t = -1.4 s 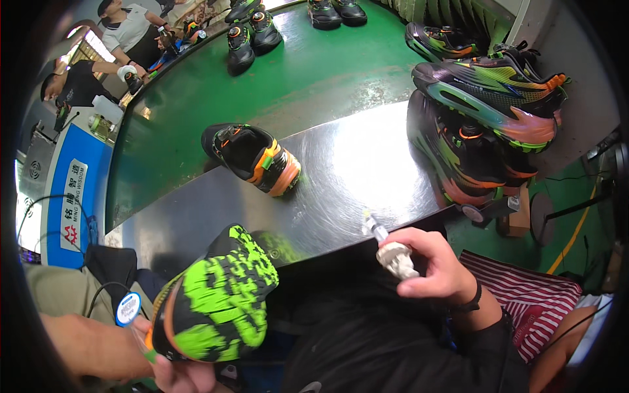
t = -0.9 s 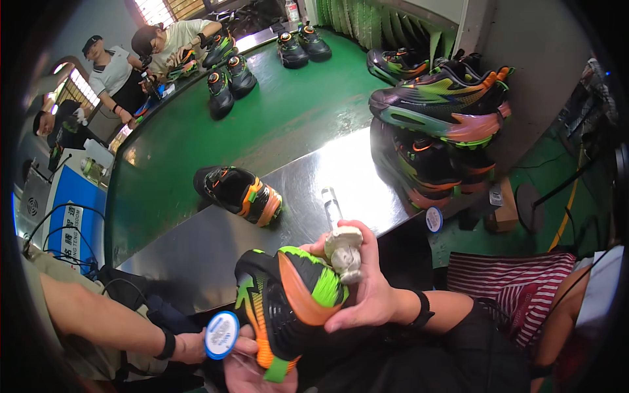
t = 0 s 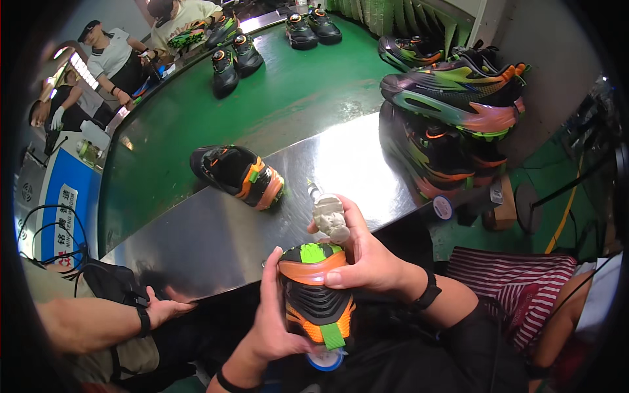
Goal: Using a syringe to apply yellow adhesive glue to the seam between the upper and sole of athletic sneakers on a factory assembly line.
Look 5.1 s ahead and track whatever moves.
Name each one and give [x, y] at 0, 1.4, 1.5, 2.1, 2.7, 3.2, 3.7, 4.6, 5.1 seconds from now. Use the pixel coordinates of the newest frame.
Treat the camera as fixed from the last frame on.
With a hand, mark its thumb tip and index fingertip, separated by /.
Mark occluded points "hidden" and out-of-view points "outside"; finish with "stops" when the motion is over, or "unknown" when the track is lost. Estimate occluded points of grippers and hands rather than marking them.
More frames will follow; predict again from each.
glue syringe with taped plunger: [324, 209] [329, 212] [330, 211] [327, 220] [337, 220] [336, 216] [337, 216] [345, 228] [357, 230]
black, green and orange sneaker with round tag: [316, 293] [311, 269] [312, 269] [310, 271] [316, 269] [320, 270] [326, 271] stops
left hand: [317, 342]/[267, 250] [315, 304]/[282, 240] [307, 310]/[283, 240] [317, 292]/[284, 241] [324, 289]/[289, 239] [279, 277]/[293, 265] [325, 297]/[294, 244] unknown
right hand: [327, 281]/[325, 196] [318, 289]/[332, 198] [318, 289]/[332, 198] [322, 300]/[327, 204] [331, 297]/[335, 204] [329, 290]/[336, 205] [329, 290]/[331, 210] [339, 300]/[342, 214] [367, 302]/[354, 220]

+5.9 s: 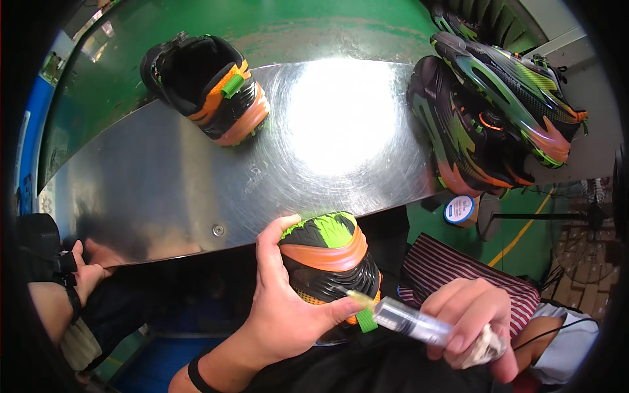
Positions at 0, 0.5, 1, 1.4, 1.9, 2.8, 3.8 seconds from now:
glue syringe with taped plunger: [425, 327] [439, 227] [440, 294] [399, 320] [391, 320] [428, 298] [428, 259]
left hand: [362, 305]/[298, 218] [357, 307]/[297, 220] [361, 307]/[298, 218] [366, 309]/[302, 219] [362, 307]/[303, 218] [359, 306]/[293, 215] [360, 307]/[283, 214]
right hand: [509, 377]/[452, 346] [440, 328]/[437, 229] [496, 378]/[453, 317] [464, 391]/[403, 337] outside/[396, 335] [499, 342]/[433, 303] [498, 252]/[425, 252]

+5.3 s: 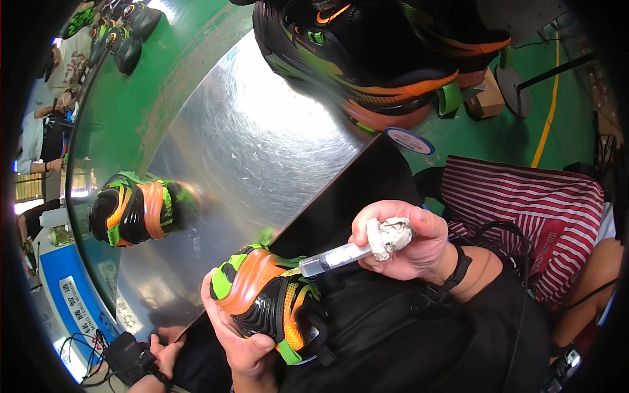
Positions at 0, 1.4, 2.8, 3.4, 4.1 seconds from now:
glue syringe with taped plunger: [352, 253] [400, 247] [329, 245] [312, 250] [320, 239]
black, green and orange sneaker with round tag: [267, 303] [151, 326] [138, 296] [107, 239] [142, 17]
black, green and orange sneaker: [133, 209] [133, 209] [133, 209] [124, 203] outside
left hand: [272, 341]/[221, 263] [127, 370]/[117, 331] [172, 332]/[137, 313] [143, 273]/[124, 247] [169, 39]/[159, 40]
right hand: [427, 202]/[357, 236] [499, 252]/[422, 240] [379, 295]/[343, 249] [348, 295]/[317, 260] [354, 292]/[324, 256]

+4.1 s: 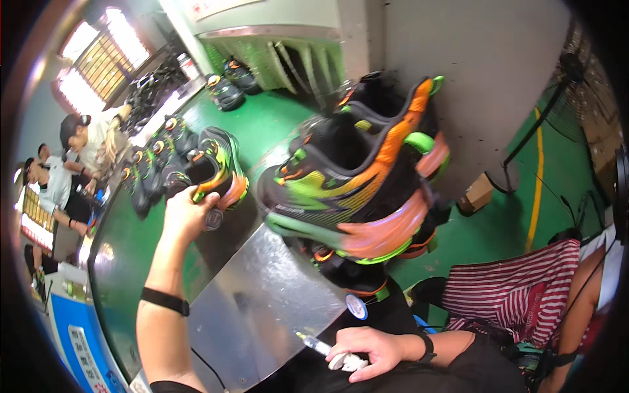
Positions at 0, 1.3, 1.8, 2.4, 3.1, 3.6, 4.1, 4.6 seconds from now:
glue syringe with taped plunger: [328, 351] [329, 373] [290, 375] [243, 341] [262, 356] outside [204, 379] outside
black, green and orange sneaker with round tag: [192, 182] hidden [204, 193] stops
black, green and orange sneaker: [222, 167] hidden [201, 217] stops
black, green and orange sneaker with round tag: [344, 196] [170, 318] [172, 382] [184, 381] [174, 379] stops
black, green and orange sneaker: [393, 123] [131, 154] [166, 354] [178, 354] [176, 352] outside outside outside
left hand: [214, 202]/[204, 196] [60, 274]/[49, 227] [200, 385]/[190, 385] outside [203, 372]/[185, 355] outside outside/[177, 390] outside
right hand: [351, 380]/[331, 360] outside/[334, 377] outside/[288, 380] [252, 361]/[239, 339] [279, 379]/[261, 365] outside outside/[205, 373] outside

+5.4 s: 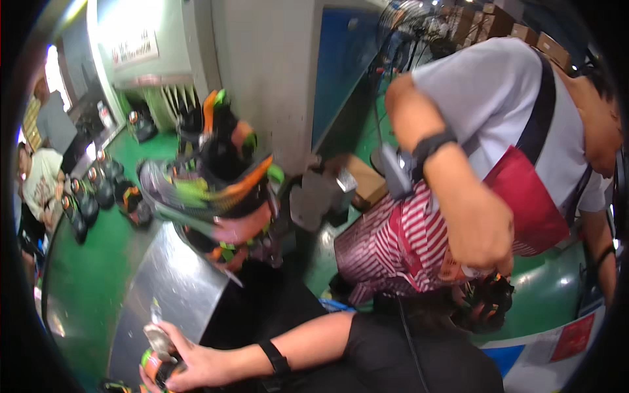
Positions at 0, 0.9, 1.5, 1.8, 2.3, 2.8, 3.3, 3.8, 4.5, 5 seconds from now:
glue syringe with taped plunger: [157, 329] [168, 336] [165, 325] [160, 323] [153, 318] [172, 328] [176, 322] [182, 310] [208, 281] [220, 293]
black, green and orange sneaker: [160, 369] [201, 380] [192, 366] [185, 366] [192, 371] [200, 377] [200, 370] [203, 357] [201, 353] [200, 350]
left hand: [156, 375]/[138, 354] outside/[159, 366] [192, 380]/[157, 352] [184, 381]/[153, 351] [140, 370]/[150, 357] [195, 388]/[163, 354] [198, 380]/[167, 353] [211, 366]/[170, 343] [197, 361]/[171, 341] [198, 357]/[171, 339]
right hand: [170, 385]/[151, 321] outside/[168, 318] [201, 381]/[164, 313] [184, 373]/[162, 309] [157, 371]/[153, 337] [203, 386]/[174, 314] [201, 375]/[177, 309] [204, 359]/[184, 294] [226, 311]/[207, 281] [242, 319]/[220, 293]

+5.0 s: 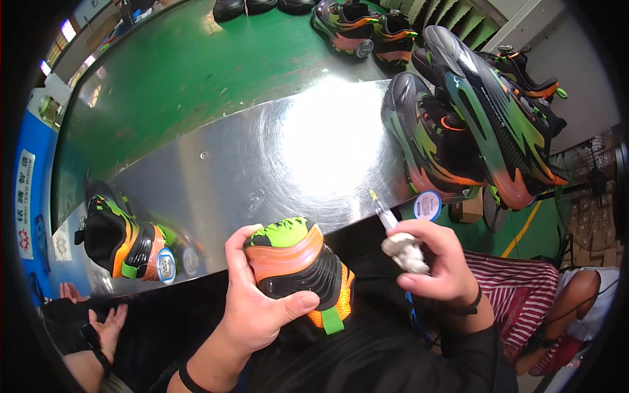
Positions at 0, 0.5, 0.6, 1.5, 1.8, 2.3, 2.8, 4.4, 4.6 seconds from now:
glue syringe with taped plunger: [395, 234] [400, 320] [395, 315] [411, 313] [408, 311] [410, 309] [414, 307] [446, 261] [443, 254]
black, green and orange sneaker: [300, 272] [315, 268] [320, 268] [348, 265] [350, 266] [352, 265] [351, 264] [348, 262] [345, 261]
left hand: [319, 301]/[263, 227] [342, 303]/[277, 226] [347, 301]/[282, 226] [366, 308]/[306, 234] [370, 311]/[308, 238] [369, 312]/[310, 236] [372, 308]/[310, 235] [360, 301]/[294, 221] [361, 299]/[292, 220]
right hand: [400, 283]/[394, 232] [528, 343]/[413, 328] [529, 343]/[407, 319] [516, 362]/[417, 318] [501, 369]/[413, 316] [489, 372]/[411, 314] [491, 368]/[419, 312] [525, 265]/[438, 257] [520, 245]/[438, 249]

